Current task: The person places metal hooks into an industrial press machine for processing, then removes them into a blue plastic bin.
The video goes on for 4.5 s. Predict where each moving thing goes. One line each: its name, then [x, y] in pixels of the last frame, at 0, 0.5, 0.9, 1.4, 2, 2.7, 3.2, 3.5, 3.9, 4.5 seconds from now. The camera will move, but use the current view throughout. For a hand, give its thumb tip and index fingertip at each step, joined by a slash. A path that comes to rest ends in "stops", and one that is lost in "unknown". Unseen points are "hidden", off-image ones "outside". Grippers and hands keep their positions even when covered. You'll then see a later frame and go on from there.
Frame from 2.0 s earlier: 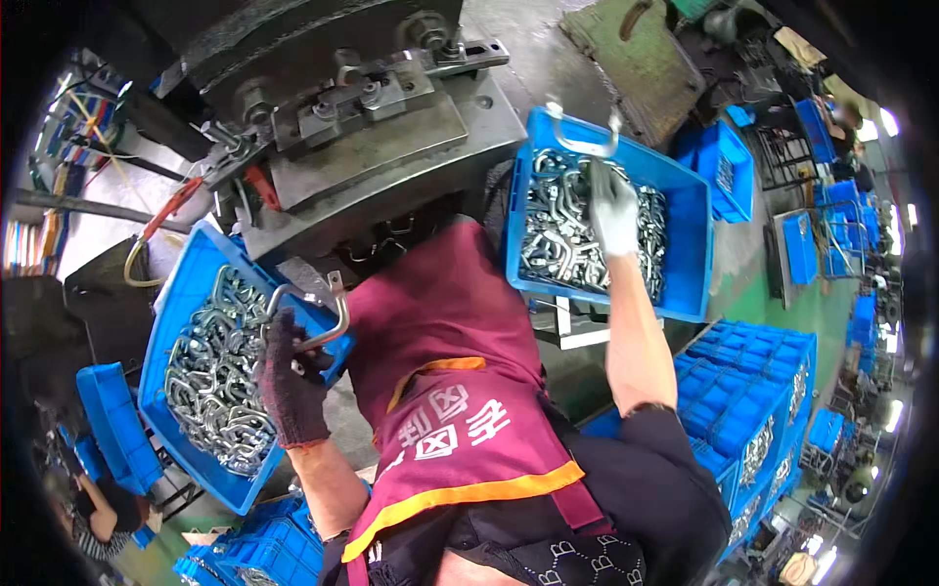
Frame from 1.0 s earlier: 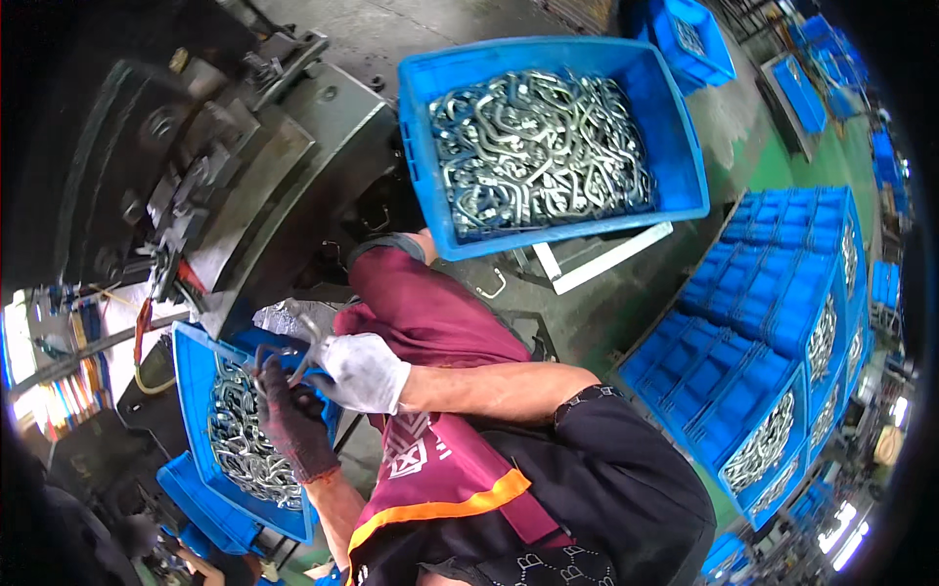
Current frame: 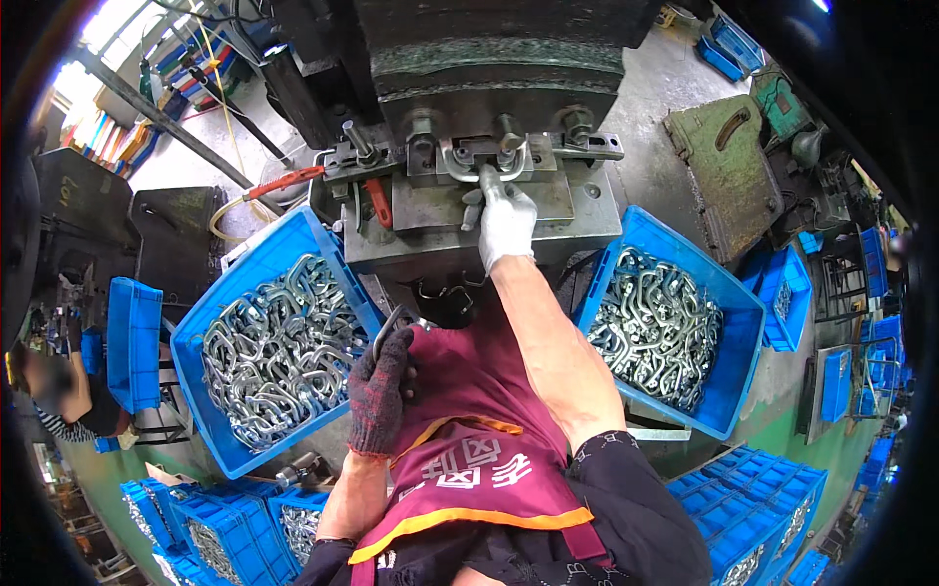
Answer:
U-shaped metal hook: [484, 176] [498, 166] [600, 327] [516, 303] [484, 230] hidden hidden hidden hidden hidden
U-shaped metal hook: [387, 328] [385, 333] [436, 324] [490, 266] [490, 172] [544, 238] [481, 368] [499, 265] [479, 238] hidden
U-shaped metal hook: hidden hidden hidden hidden hidden [295, 325] [419, 317] [491, 194] [484, 169] [662, 269]
U-shaped metal hook: hidden hidden hidden hidden hidden hidden hidden hidden [305, 321] [413, 305]
left hand: [399, 341]/[407, 335] [404, 351]/[397, 332] [424, 353]/[428, 326] [360, 301]/[337, 263] [349, 368]/[339, 349] [276, 343]/[285, 333] [388, 369]/[415, 350] [332, 344]/[323, 314] [288, 346]/[282, 325] [404, 332]/[369, 291]
right hand: [485, 167]/[477, 189] [495, 156]/[489, 171] [555, 299]/[561, 284] [496, 263]/[497, 266] [487, 161]/[481, 191] [524, 226]/[524, 210] [424, 328]/[434, 346] [491, 198]/[486, 206] [491, 159]/[479, 188] [644, 286]/[652, 270]

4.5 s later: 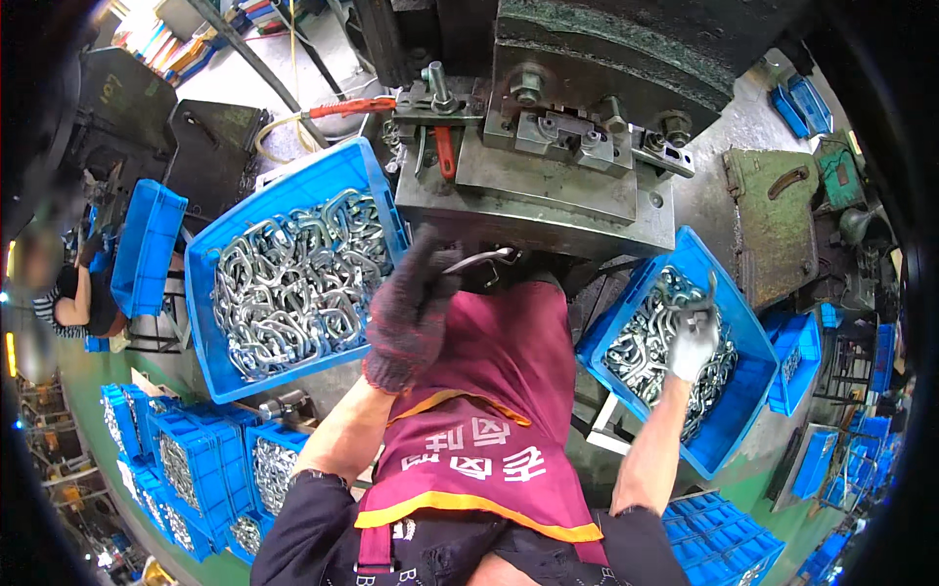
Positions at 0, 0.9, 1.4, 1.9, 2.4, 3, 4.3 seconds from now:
U-shaped metal hook: [469, 262] [576, 155] [600, 155] [569, 287] hidden hidden hidden
U-shaped metal hook: hidden hidden hidden [332, 256] [375, 257] [573, 149] [544, 212]
U-shaped metal hook: hidden hidden hidden hidden hidden [380, 293] [579, 153]
left hand: [451, 287]/[428, 236] [389, 314]/[385, 280] [319, 256]/[311, 246] [301, 229]/[313, 231] [363, 263]/[359, 247] [345, 268]/[358, 270] [396, 300]/[384, 258]
right hand: [684, 311]/[694, 298] [585, 148]/[564, 165] [588, 142]/[576, 147] [537, 269]/[543, 262] [393, 292]/[395, 289] [575, 139]/[564, 164] [571, 141]/[547, 162]

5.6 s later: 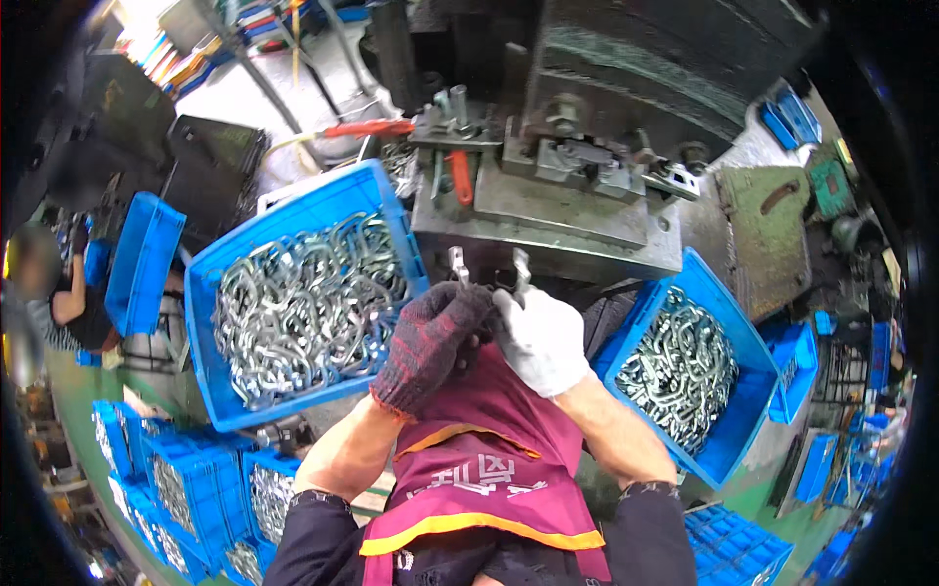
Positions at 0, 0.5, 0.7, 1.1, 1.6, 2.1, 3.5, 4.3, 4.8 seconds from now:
U-shaped metal hook: [491, 293] [581, 178] [576, 175] [591, 189] [532, 349] [575, 240] hidden hidden hidden
U-shaped metal hook: hidden hidden hidden hidden [510, 306] [582, 175] [559, 317] [562, 243] hidden
U-shaped metal hook: hidden hidden hidden hidden hidden hidden [511, 291] [577, 174] [629, 180]
U-shaped metal hook: hidden hidden hidden hidden hidden hidden [483, 325] [444, 338] [487, 347]
left hand: [475, 293]/[475, 296] [383, 275]/[370, 232] [375, 261]/[367, 236] [346, 261]/[338, 268] [468, 289]/[480, 289] [392, 276]/[380, 270] [452, 349]/[469, 334] [431, 356]/[435, 333] [476, 367]/[476, 350]
right hand: [496, 324]/[501, 298] [584, 168]/[564, 189] [577, 165]/[558, 186] [601, 188]/[592, 178] [520, 292]/[513, 292] [596, 169]/[580, 192] [511, 302]/[509, 319] [581, 169]/[566, 189] [607, 153]/[597, 168]

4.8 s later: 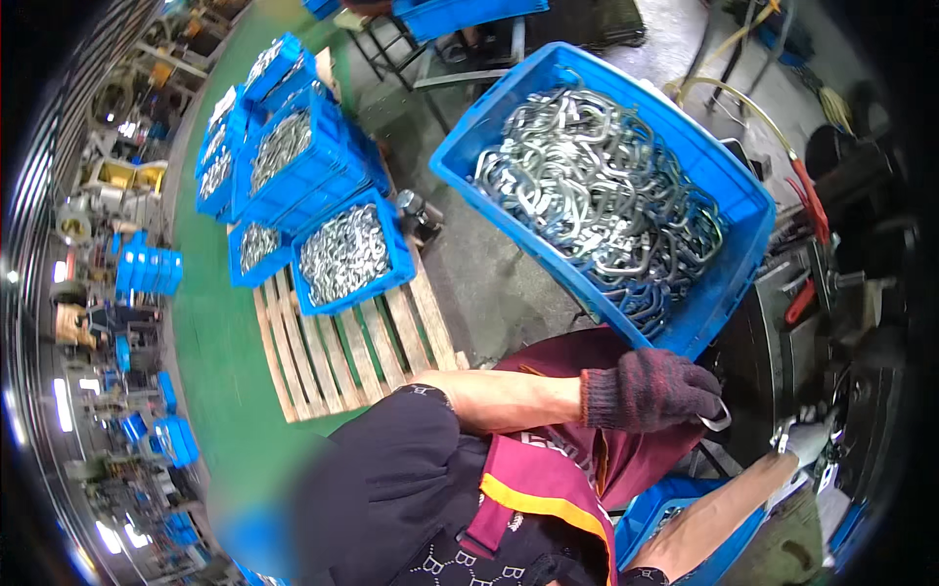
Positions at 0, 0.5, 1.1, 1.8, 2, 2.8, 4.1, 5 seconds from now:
U-shaped metal hook: [717, 419] [736, 408] [750, 453] [828, 405] [824, 412] hidden hidden hidden
U-shaped metal hook: hidden hidden hidden hidden [663, 290] [700, 312] hidden hidden
U-shaped metal hook: hidden hidden hidden hidden hidden hidden [744, 407] [825, 405]
left hand: [693, 417]/[711, 411] [692, 413]/[713, 412] [710, 318]/[747, 298] [664, 287]/[657, 271] [664, 280]/[665, 265] [679, 303]/[701, 290] [724, 400]/[744, 392] [680, 248]/[678, 232]
right hand: [837, 408]/[823, 404] [712, 572]/[715, 572] [760, 451]/[747, 442] [835, 399]/[816, 398] [822, 415]/[824, 403] [716, 315]/[706, 306] [723, 553]/[723, 571] [830, 414]/[817, 403]

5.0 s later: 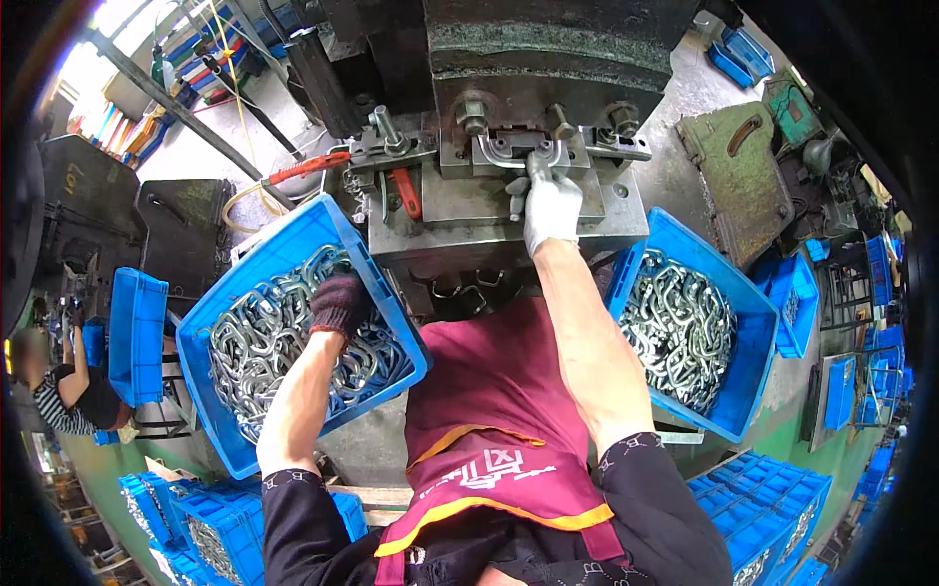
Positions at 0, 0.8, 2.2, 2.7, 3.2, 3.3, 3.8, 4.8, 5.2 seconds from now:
U-shaped metal hook: [522, 163] [553, 292] [527, 227] [506, 334] [522, 249] [508, 245] hidden hidden hidden
U-shaped metal hook: hidden [376, 299] [532, 158] [513, 330] [529, 254] [514, 252] hidden hidden hidden
U-shaped metal hook: hidden [344, 287] [391, 302] [480, 290] [528, 168] [515, 168] [578, 199] hidden hidden
U-shaped metal hook: hidden hidden hidden hidden hidden hidden [328, 341] [516, 164] [521, 166]
left hand: [357, 293]/[345, 289] [336, 307]/[336, 286] [381, 332]/[386, 320] [445, 315]/[444, 264] [350, 264]/[325, 245] [345, 268]/[321, 256] [289, 305]/[310, 302] [385, 336]/[368, 309] [383, 348]/[372, 341]
right hand: [534, 154]/[518, 174] [516, 282]/[521, 270] [531, 159]/[521, 166] [508, 300]/[504, 283] [520, 168]/[510, 189] [505, 171]/[501, 184] [573, 200]/[573, 199] [511, 156]/[495, 176] [517, 155]/[508, 179]

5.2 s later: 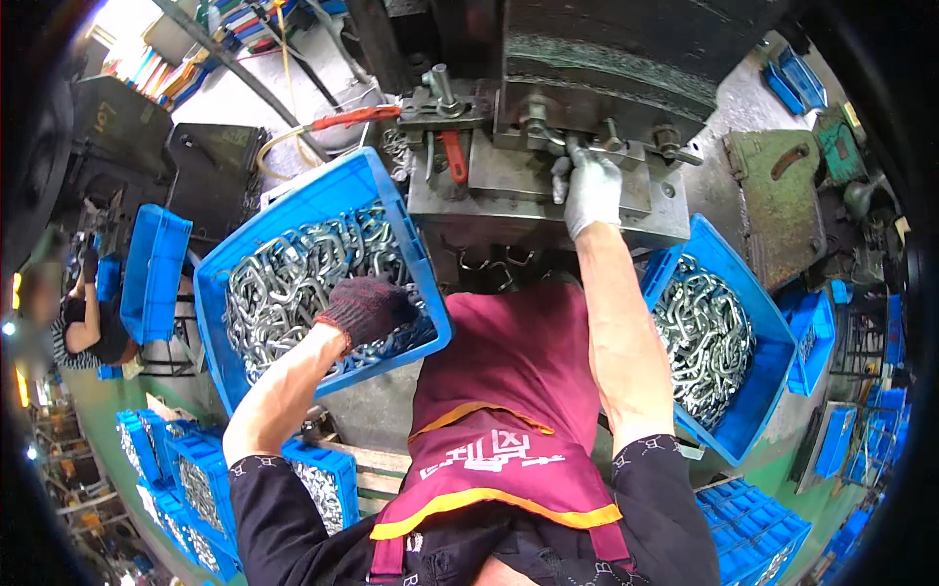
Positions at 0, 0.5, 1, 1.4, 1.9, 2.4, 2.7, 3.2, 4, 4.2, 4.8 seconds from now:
U-shaped metal hook: [575, 148] [700, 282] [530, 340] [571, 233] [571, 210] hidden hidden hidden hidden hidden hidden
U-shaped metal hook: hidden [314, 270] [500, 282] [581, 158] [590, 147] [579, 293] [539, 325] [553, 222] hidden hidden hidden
U-shaped metal hook: hidden hidden hidden hidden [331, 272] [376, 281] [487, 274] [568, 144] hidden hidden hidden
U-shaped metal hook: hidden hidden hidden hidden hidden hidden hidden [411, 298] [555, 314] [570, 256] [566, 145]
left hand: [406, 311]/[395, 303] [298, 287]/[302, 286] [439, 324]/[456, 306] [406, 289]/[391, 253] [326, 285]/[322, 282] [349, 309]/[350, 285] [396, 301]/[399, 276] [376, 275]/[392, 265] [551, 296]/[551, 292] [447, 256]/[442, 233] [394, 289]/[384, 280]
right hand: [572, 136]/[560, 159] [695, 271]/[696, 261] [489, 276]/[482, 298] [583, 158]/[567, 175] [588, 137]/[582, 142] [538, 255]/[527, 266] [505, 251]/[496, 268] [570, 134]/[548, 161] [613, 347]/[625, 305] [576, 260]/[578, 263] [562, 132]/[551, 160]

